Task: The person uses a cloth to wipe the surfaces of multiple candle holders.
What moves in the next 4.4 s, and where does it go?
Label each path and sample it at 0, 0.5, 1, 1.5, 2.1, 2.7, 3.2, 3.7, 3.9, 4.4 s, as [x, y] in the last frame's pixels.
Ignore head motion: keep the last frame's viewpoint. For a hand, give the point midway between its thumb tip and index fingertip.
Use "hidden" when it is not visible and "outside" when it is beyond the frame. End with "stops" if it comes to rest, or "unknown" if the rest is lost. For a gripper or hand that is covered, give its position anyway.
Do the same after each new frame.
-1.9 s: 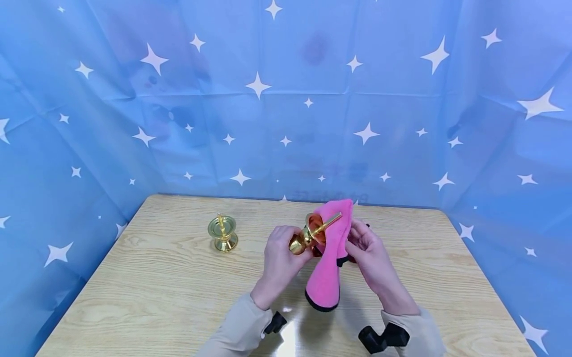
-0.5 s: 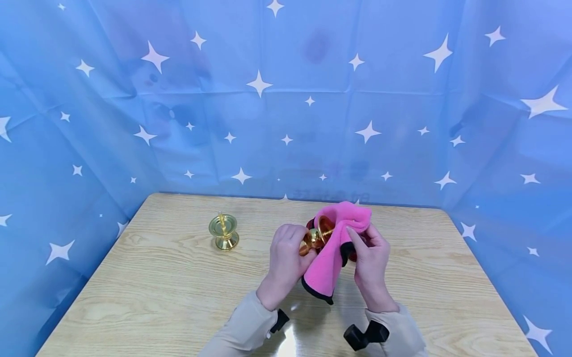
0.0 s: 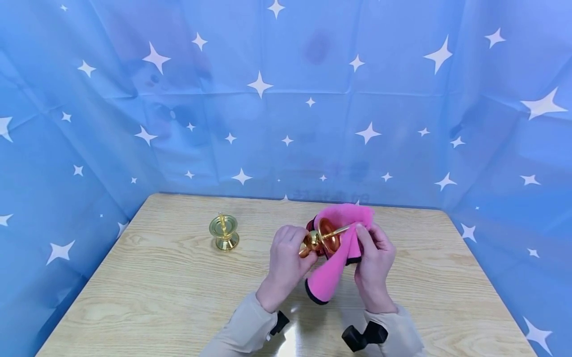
pink cloth with black trim: [341, 255] [344, 249] [333, 261] [334, 262] [345, 258] [329, 258] [342, 258] [347, 255] [345, 261] [345, 263]
right hand: [363, 225] [375, 223] [351, 230] [354, 230] [360, 227] [341, 238] [362, 232] [357, 237] stops

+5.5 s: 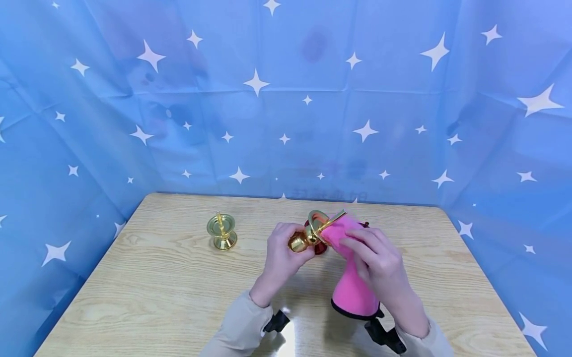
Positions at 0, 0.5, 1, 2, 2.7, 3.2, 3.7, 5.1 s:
pink cloth with black trim: [351, 271] [334, 278] [346, 263] [350, 262] [344, 280] [328, 277] [333, 275] [327, 272]
gold spiked candle holder: [312, 234] [312, 233] [311, 234] [317, 237] [308, 232] [310, 226] [318, 226] [318, 212]
left hand: [318, 240] [315, 239] [317, 241] [321, 246] [314, 239] [316, 235] [321, 241] [312, 227]
right hand: [355, 241] [351, 241] [361, 235] [363, 227] [354, 245] [343, 238] stops

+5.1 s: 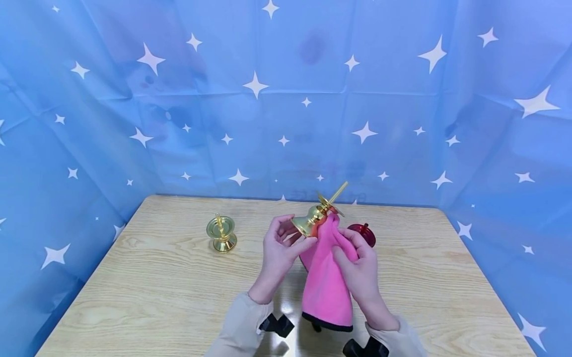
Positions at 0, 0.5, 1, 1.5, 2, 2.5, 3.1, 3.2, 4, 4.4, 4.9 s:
gold spiked candle holder: [317, 213] [317, 210] [313, 211] [313, 211] [316, 214] [315, 213] [310, 212] [307, 218] [312, 212] [321, 218] [310, 211]
right hand: [342, 237] [332, 240] [339, 239] [334, 239] [333, 235] [331, 234] [335, 235] [335, 230] [333, 237] [335, 230] [333, 235]

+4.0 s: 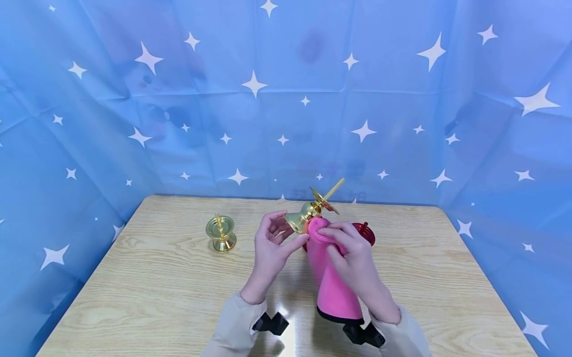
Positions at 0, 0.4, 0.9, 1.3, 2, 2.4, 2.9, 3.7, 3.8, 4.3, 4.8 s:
pink cloth with black trim: [331, 273] [326, 271] [324, 275] [317, 277] [317, 278] [316, 282] [315, 283] [314, 284] [314, 284] [317, 279] [330, 278]
gold spiked candle holder: [311, 211] [320, 217] [310, 210] [305, 207] [306, 213] [300, 220] [298, 224] [294, 224] [293, 224] [283, 221] [274, 223]
left hand: [304, 225] [309, 231] [304, 226] [302, 225] [307, 229] [306, 230] [306, 232] [303, 231] [302, 230] [293, 227] [284, 229]
right hand: [332, 237] [335, 230] [332, 234] [331, 236] [330, 239] [326, 242] [324, 244] [322, 243] [321, 242] [332, 241] [346, 241]

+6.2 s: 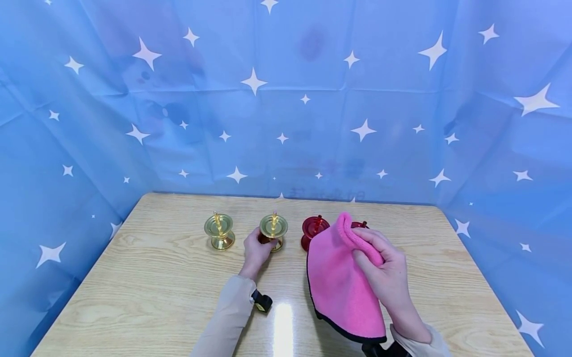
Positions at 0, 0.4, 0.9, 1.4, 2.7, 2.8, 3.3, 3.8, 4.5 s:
left hand: [280, 235] [280, 236] [280, 238] [277, 241] [236, 246] [232, 246] [225, 240] stops

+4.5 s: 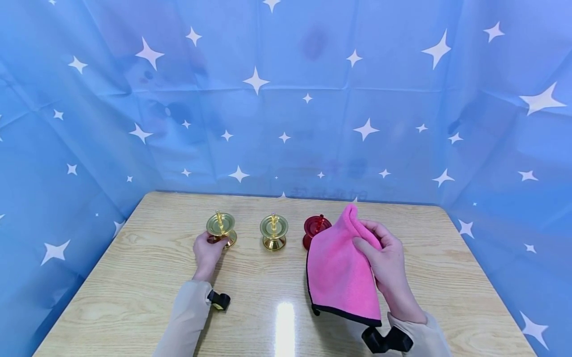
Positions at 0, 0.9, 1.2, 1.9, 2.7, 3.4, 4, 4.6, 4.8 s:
pink cloth with black trim: [342, 269] [342, 268] [342, 268] [343, 269] [341, 267] [333, 265] [329, 266] [339, 267] [339, 267]
gold spiked candle holder: [221, 230] [216, 227] [218, 226] [230, 223] [247, 222] [269, 226] [292, 240] [301, 241] [302, 240]
left hand: [230, 238] [225, 236] [227, 236] [238, 234] [251, 234] [272, 239] [294, 251] [302, 254] [302, 253]
right hand: [361, 229] [361, 230] [361, 230] [362, 229] [362, 228] [353, 225] [344, 222] [348, 226] [348, 226]

